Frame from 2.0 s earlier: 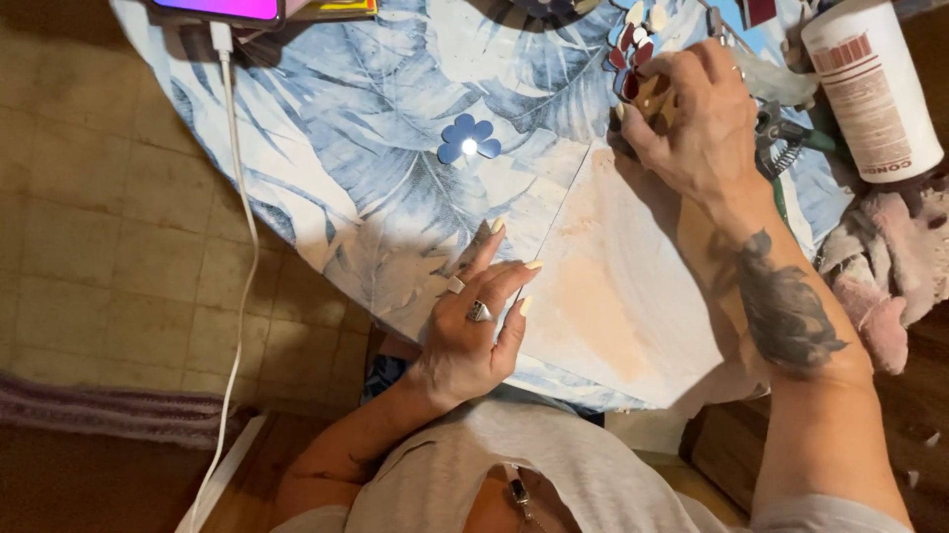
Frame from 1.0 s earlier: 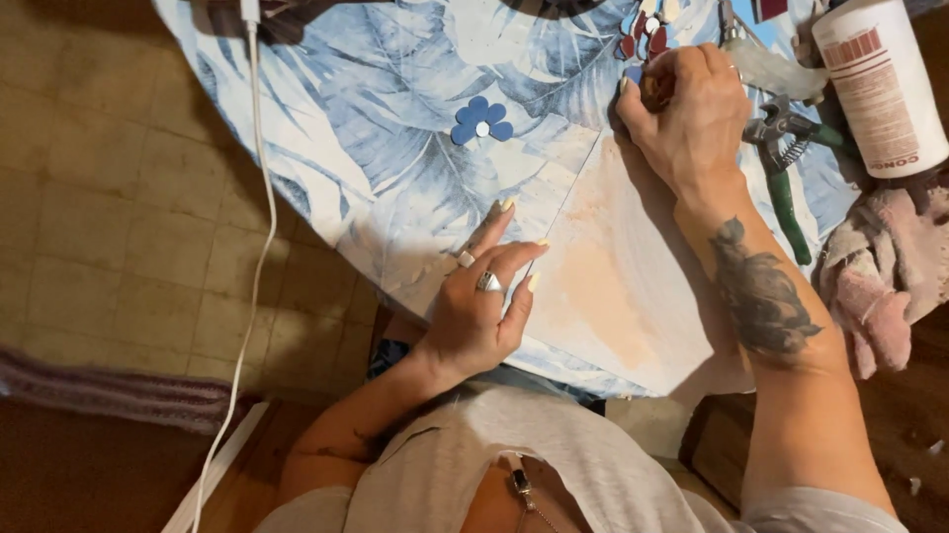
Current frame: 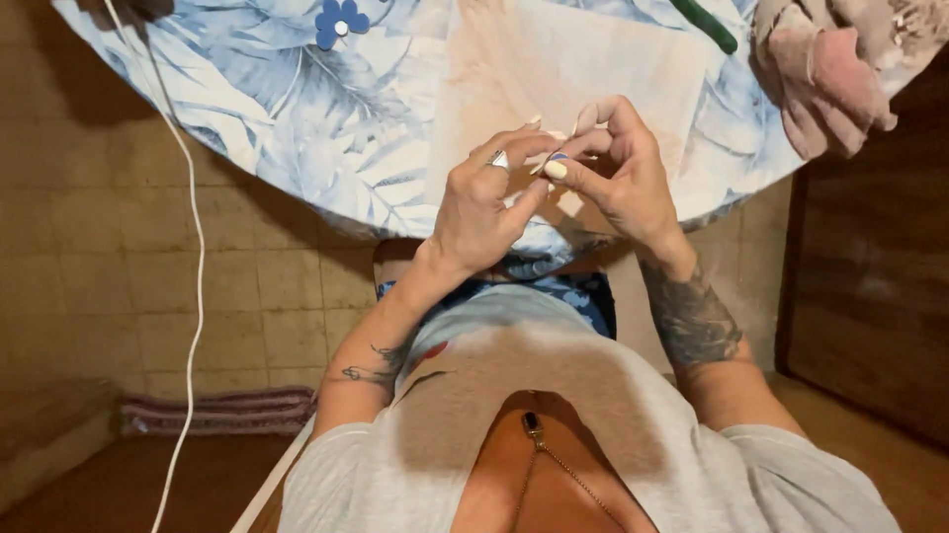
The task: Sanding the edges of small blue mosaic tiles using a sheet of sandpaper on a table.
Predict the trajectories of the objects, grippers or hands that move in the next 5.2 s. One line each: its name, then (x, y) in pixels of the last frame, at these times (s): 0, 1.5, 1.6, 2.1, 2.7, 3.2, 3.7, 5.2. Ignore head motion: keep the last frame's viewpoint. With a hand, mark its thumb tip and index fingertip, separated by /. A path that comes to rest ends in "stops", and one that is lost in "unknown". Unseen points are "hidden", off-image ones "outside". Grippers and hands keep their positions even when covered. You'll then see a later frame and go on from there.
small blue mosaic tile: (558, 158) hidden hidden hidden hidden hidden (593, 136) hidden
left hand: (548, 184)/(557, 143) (553, 221)/(557, 170) (553, 223)/(555, 170) (559, 235)/(556, 169) (565, 239)/(552, 168) (567, 244)/(557, 170) (572, 169)/(570, 118) (551, 205)/(556, 161)
right hand: (543, 171)/(575, 130) (496, 33)/(515, 48) (537, 94)/(552, 106) (489, 23)/(502, 34) (526, 84)/(539, 93) (679, 151)/(697, 149) (594, 120)/(603, 156) (549, 118)/(576, 130)

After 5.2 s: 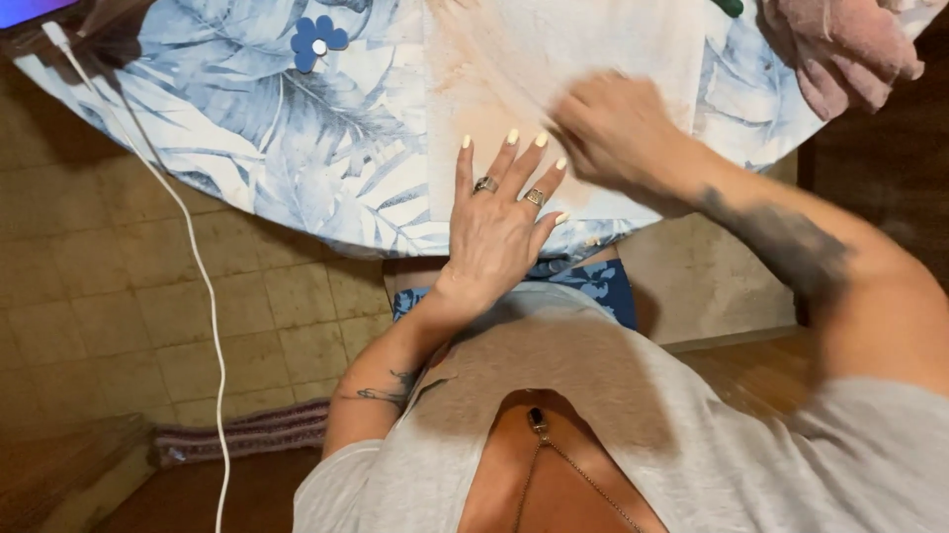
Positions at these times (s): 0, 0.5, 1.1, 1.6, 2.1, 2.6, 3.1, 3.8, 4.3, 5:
small blue mosaic tile: hidden hidden hidden (600, 171) (589, 166) hidden hidden hidden (608, 150) (590, 158)
left hand: (562, 213)/(561, 167) (559, 219)/(562, 171) (559, 220)/(561, 174) (581, 188)/(583, 147) (587, 174)/(568, 184) (566, 216)/(561, 157) (565, 218)/(559, 160) (569, 210)/(566, 156) (603, 190)/(601, 132) (581, 177)/(580, 150)
right hand: (548, 121)/(577, 129) (624, 163)/(644, 165) (546, 117)/(571, 124) (608, 162)/(641, 186) (592, 154)/(601, 182) (564, 107)/(576, 111) (657, 113)/(659, 109) (638, 106)/(664, 112) (616, 140)/(643, 160) (600, 138)/(602, 166)

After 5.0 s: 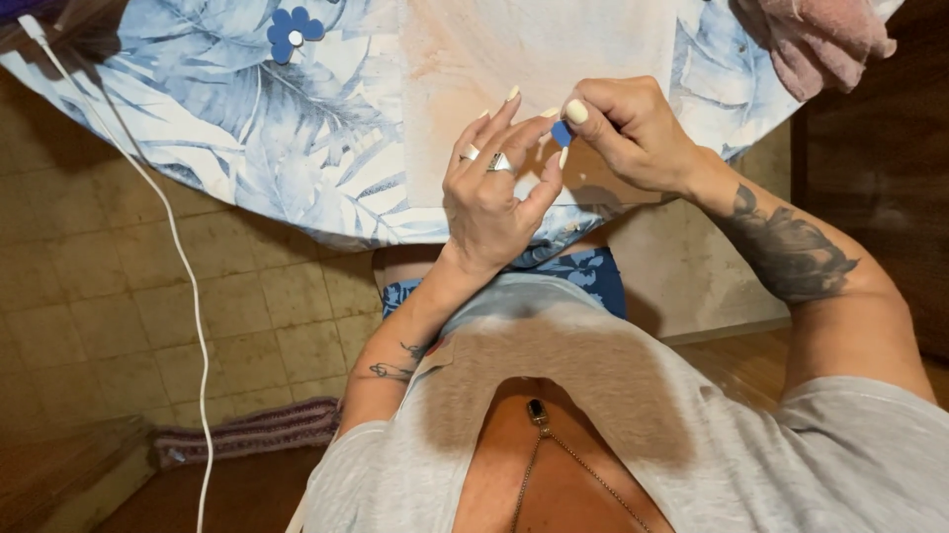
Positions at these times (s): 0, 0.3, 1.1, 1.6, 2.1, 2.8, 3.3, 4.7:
left hand: (553, 152)/(549, 125) (555, 160)/(544, 139) (535, 194)/(526, 140) (534, 193)/(524, 139) (531, 195)/(521, 141) (558, 158)/(554, 130) (560, 147)/(551, 128) (552, 222)/(527, 147)
right hand: (568, 112)/(574, 142) (565, 130)/(573, 145) (551, 112)/(564, 119) (609, 137)/(605, 118) (465, 33)/(496, 55) (572, 119)/(573, 136) (574, 122)/(582, 147) (476, 49)/(500, 53)

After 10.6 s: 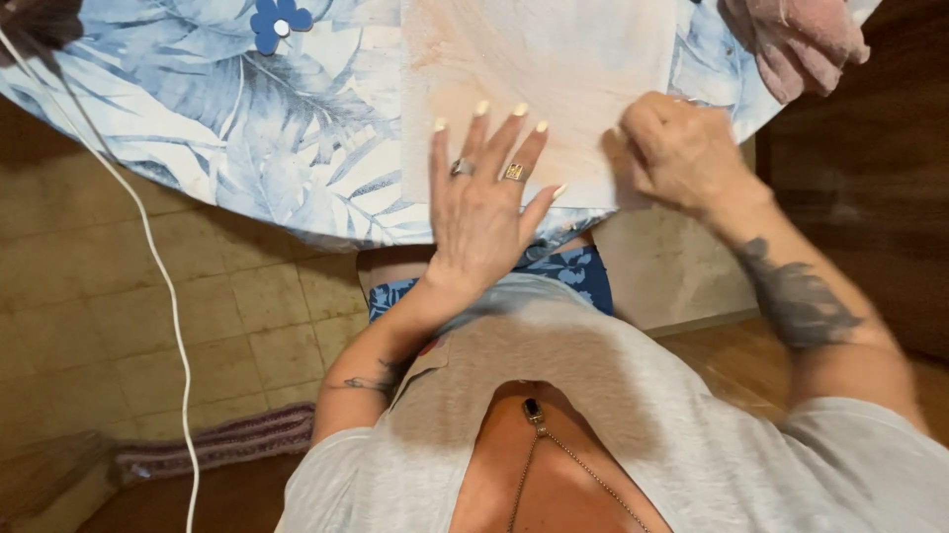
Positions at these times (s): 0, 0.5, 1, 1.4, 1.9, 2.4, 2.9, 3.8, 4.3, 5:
small blue mosaic tile: hidden hidden hidden hidden (566, 149) (581, 144) (567, 140) (534, 130) (544, 144) (535, 152)
left hand: (559, 188)/(542, 126) (545, 211)/(526, 142) (554, 227)/(525, 140) (562, 228)/(525, 140) (549, 167)/(565, 117) (563, 170)/(566, 126) (526, 192)/(521, 142) (545, 157)/(541, 102) (540, 158)/(550, 123) (524, 166)/(537, 124)
right hand: (614, 131)/(639, 141) (466, 11)/(497, 33) (485, 31)/(511, 48) (625, 144)/(632, 130) (571, 132)/(564, 163) (590, 140)/(594, 157) (473, 19)/(488, 35) (539, 114)/(525, 148) (557, 133)/(544, 162) (548, 144)/(544, 174)

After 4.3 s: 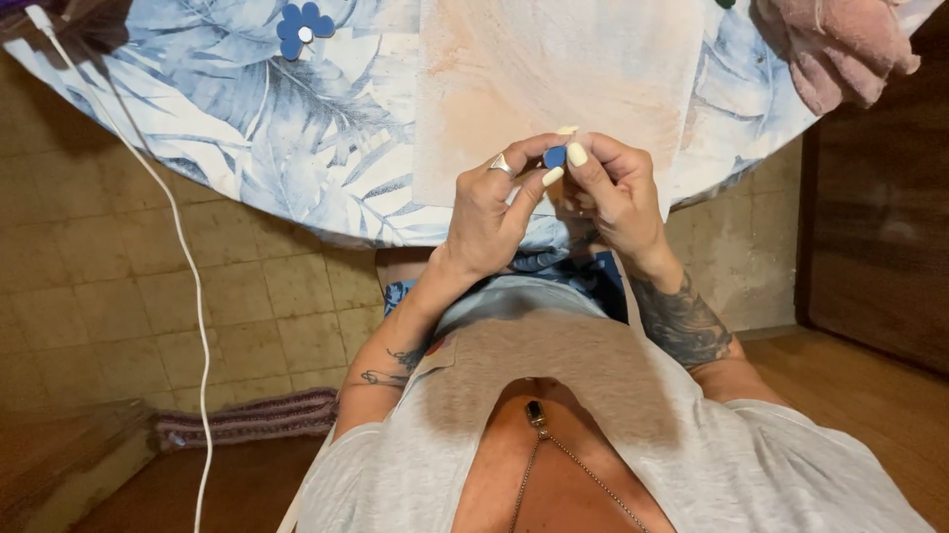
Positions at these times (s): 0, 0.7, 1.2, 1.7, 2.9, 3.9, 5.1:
small blue mosaic tile: (555, 157) (546, 165) (546, 165) (543, 172) hidden (586, 125) (515, 149)
left hand: (551, 171)/(562, 136) (535, 178)/(549, 137) (526, 169)/(555, 134) (528, 179)/(559, 148) (516, 202)/(522, 154) (538, 190)/(528, 131) (512, 172)/(510, 130)
right hand: (568, 147)/(554, 175) (560, 157)/(555, 187) (553, 166)/(550, 191) (553, 174)/(545, 197) (511, 53)/(523, 57) (605, 134)/(609, 146) (519, 133)/(528, 170)

